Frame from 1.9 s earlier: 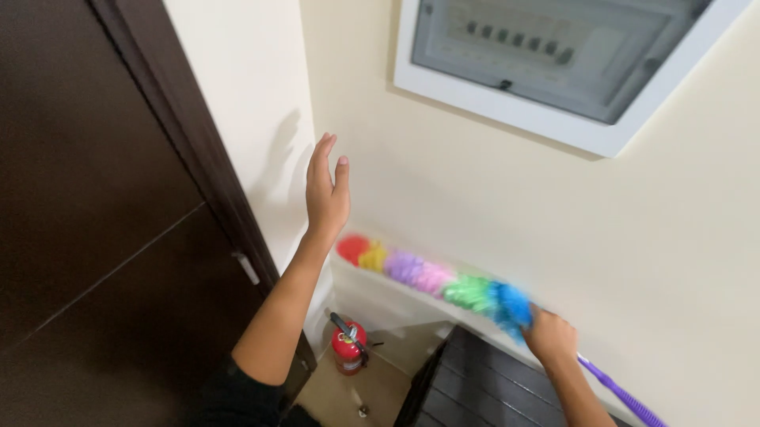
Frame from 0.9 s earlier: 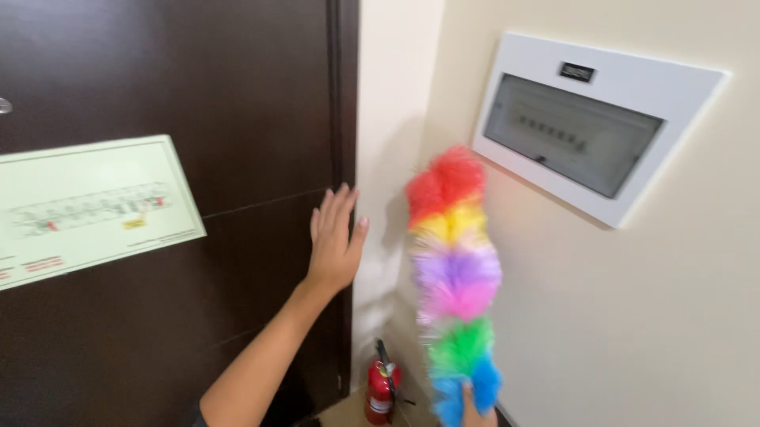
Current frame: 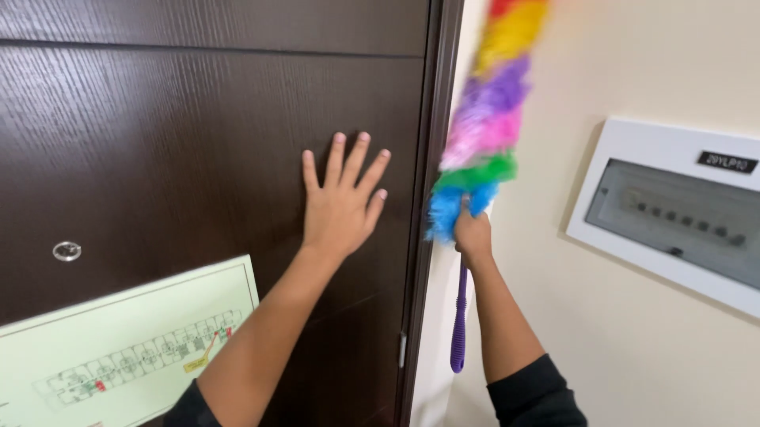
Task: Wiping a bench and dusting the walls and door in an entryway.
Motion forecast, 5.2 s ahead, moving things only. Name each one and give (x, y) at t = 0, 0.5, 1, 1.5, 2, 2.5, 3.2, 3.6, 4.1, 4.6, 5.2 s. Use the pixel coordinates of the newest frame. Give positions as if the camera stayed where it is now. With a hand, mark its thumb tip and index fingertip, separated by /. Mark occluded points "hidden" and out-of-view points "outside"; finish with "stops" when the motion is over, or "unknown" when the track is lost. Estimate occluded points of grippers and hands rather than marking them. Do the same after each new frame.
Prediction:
rainbow feather duster with purple handle: (477, 164) (486, 86) (465, 200) (479, 252) (442, 334) (444, 336) (385, 380) (389, 384) (404, 399) (414, 393) (411, 354)
left hand: (381, 190)/(383, 150) (434, 199)/(434, 157) (441, 181)/(441, 142) (440, 213)/(435, 180) (451, 302)/(434, 265) (436, 354)/(430, 312) (383, 293)/(395, 270) (385, 305)/(394, 282) (386, 296)/(396, 273) (391, 292)/(399, 269) (392, 300)/(402, 276)
right hand: (465, 194)/(456, 216) (473, 134)/(472, 145) (455, 247)/(450, 242) (455, 281)/(449, 289) (421, 368)/(415, 381) (423, 367)/(417, 368) (347, 413)/(343, 415) (358, 425)/(351, 413) outside/(361, 424) (403, 403)/(390, 415) (380, 379)/(376, 388)

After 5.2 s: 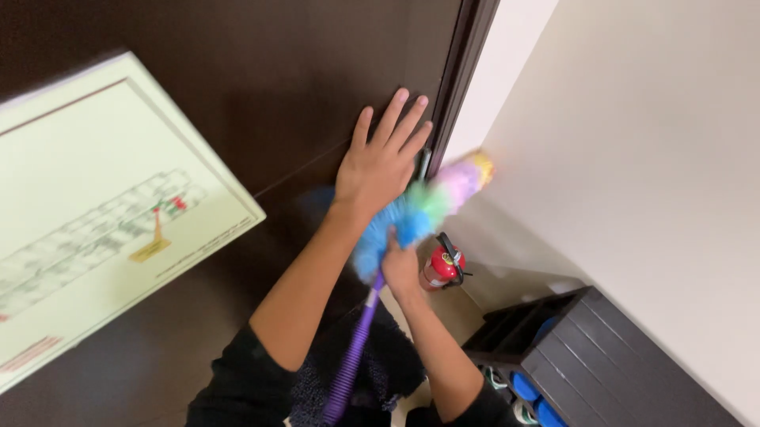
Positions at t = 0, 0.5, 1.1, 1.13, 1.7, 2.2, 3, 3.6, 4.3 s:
rainbow feather duster with purple handle: (425, 204) (367, 130) (367, 204) (374, 193) outside hidden outside hidden hidden
left hand: (406, 154)/(420, 121) (363, 189)/(349, 126) (326, 290)/(302, 208) (307, 288)/(279, 203) unknown
right hand: (392, 231)/(388, 238) (359, 235)/(356, 221) (382, 279)/(382, 270) (385, 268)/(385, 259) outside outside outside outside outside

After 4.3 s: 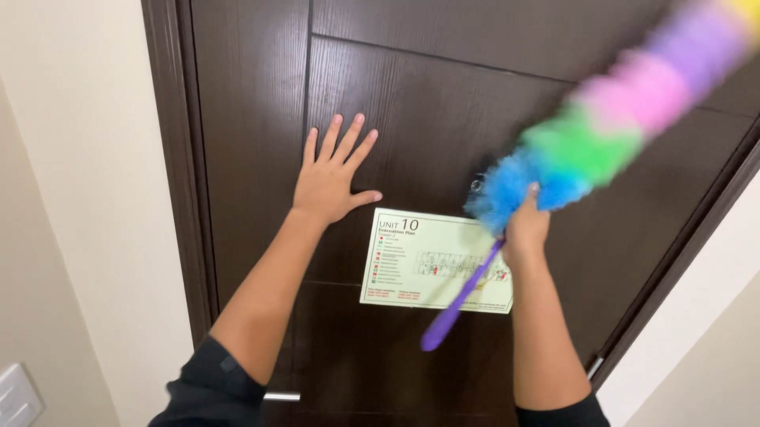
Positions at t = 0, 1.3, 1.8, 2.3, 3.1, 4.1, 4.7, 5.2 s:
rainbow feather duster with purple handle: (587, 139) (413, 192) (384, 165) (360, 139) (438, 225) (327, 284) (460, 291) (551, 279)
left hand: (381, 194)/(371, 128) (299, 185)/(284, 143) (257, 183)/(252, 149) (238, 141)/(213, 106) (413, 193)/(395, 152) (244, 184)/(228, 153) (370, 187)/(358, 153) (502, 197)/(492, 160)
right hand: (531, 182)/(512, 192) (424, 242)/(432, 243) (380, 206)/(388, 212) (336, 182)/(328, 193) (440, 268)/(442, 272) (307, 320)/(310, 328) (444, 326)/(446, 336) (530, 316)/(528, 335)

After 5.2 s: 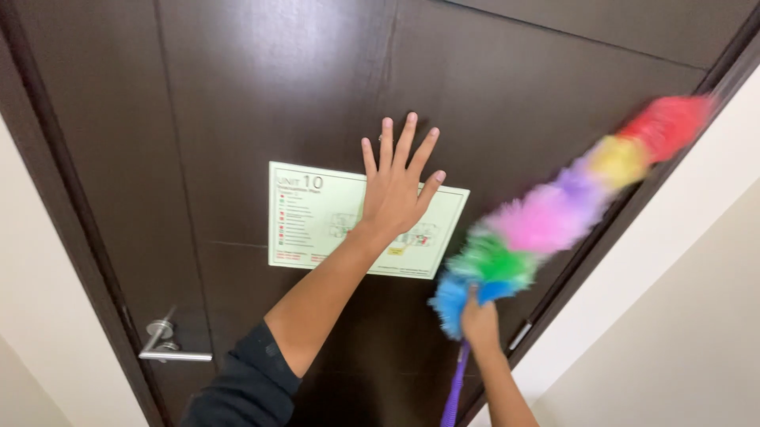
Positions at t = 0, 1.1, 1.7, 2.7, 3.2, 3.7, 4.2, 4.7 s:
rainbow feather duster with purple handle: (501, 251) (355, 262) (341, 304) (485, 287) (370, 295) (262, 304) (312, 299) (407, 327)
left hand: (442, 175)/(434, 130) (251, 156)/(230, 112) (279, 194)/(277, 152) (483, 228)/(494, 197) (362, 207)/(363, 172) (171, 193)/(157, 155) (147, 193)/(137, 157) (296, 218)/(292, 185)
right hand: (475, 289)/(472, 305) (329, 289)/(326, 301) (327, 333)/(334, 345) (455, 316)/(455, 318) (346, 329)/(353, 342) (278, 338)/(290, 344) (286, 326)/(289, 332) (375, 352)/(377, 357)

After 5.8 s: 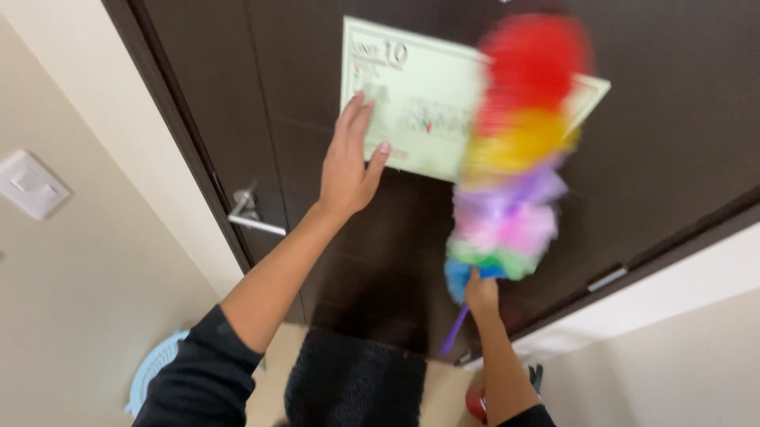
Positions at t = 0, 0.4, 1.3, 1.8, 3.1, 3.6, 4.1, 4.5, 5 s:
rainbow feather duster with purple handle: (496, 249) (447, 233) (513, 253) (511, 263) (357, 231) (379, 226) (375, 196) (361, 209) (382, 210)
left hand: (390, 147)/(373, 104) (235, 113)/(218, 75) (503, 188)/(522, 149) (510, 197)/(524, 157) (323, 221)/(285, 185) (336, 213)/(300, 196) (333, 198)/(297, 184) (326, 197)/(286, 184) (361, 207)/(320, 184)
right hand: (473, 266)/(473, 275) (439, 261)/(444, 261) (476, 257)/(459, 254) (462, 254)/(432, 257) (403, 273)/(406, 264) (433, 254)/(440, 252) (422, 243)/(420, 226) (404, 244)/(405, 236) (432, 240)/(436, 230)

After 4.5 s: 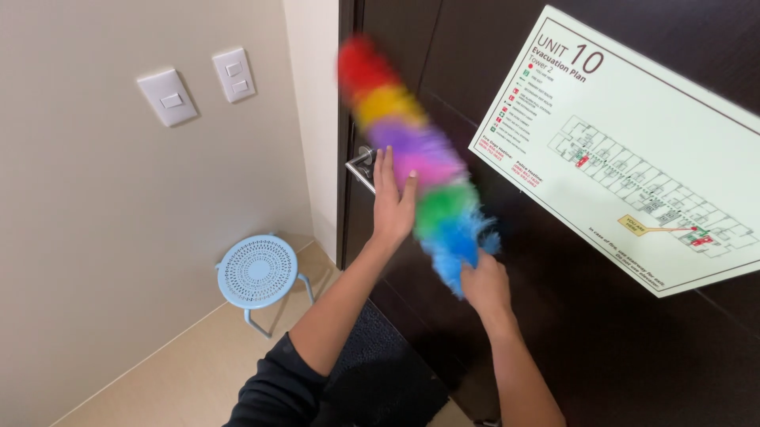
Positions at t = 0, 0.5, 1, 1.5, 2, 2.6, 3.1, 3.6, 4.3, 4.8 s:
rainbow feather duster with purple handle: (441, 203) (460, 215) (486, 276) (492, 277) (545, 281) (573, 368) outside outside (562, 284) (600, 326)
left hand: (412, 172)/(385, 146) (439, 197)/(414, 159) (440, 255)/(419, 222) (460, 252)/(440, 211) (481, 230)/(463, 190) (504, 222)/(495, 174) (515, 185)/(561, 169) (523, 172)/(561, 154) (542, 221)/(583, 212) (547, 238)/(560, 236)
right hand: (463, 256)/(469, 250) (495, 269)/(505, 263) (527, 330)/(536, 333) (529, 323)/(538, 327) (589, 347)/(595, 352) outside outside outside (507, 248)/(496, 239) (557, 293)/(542, 279)

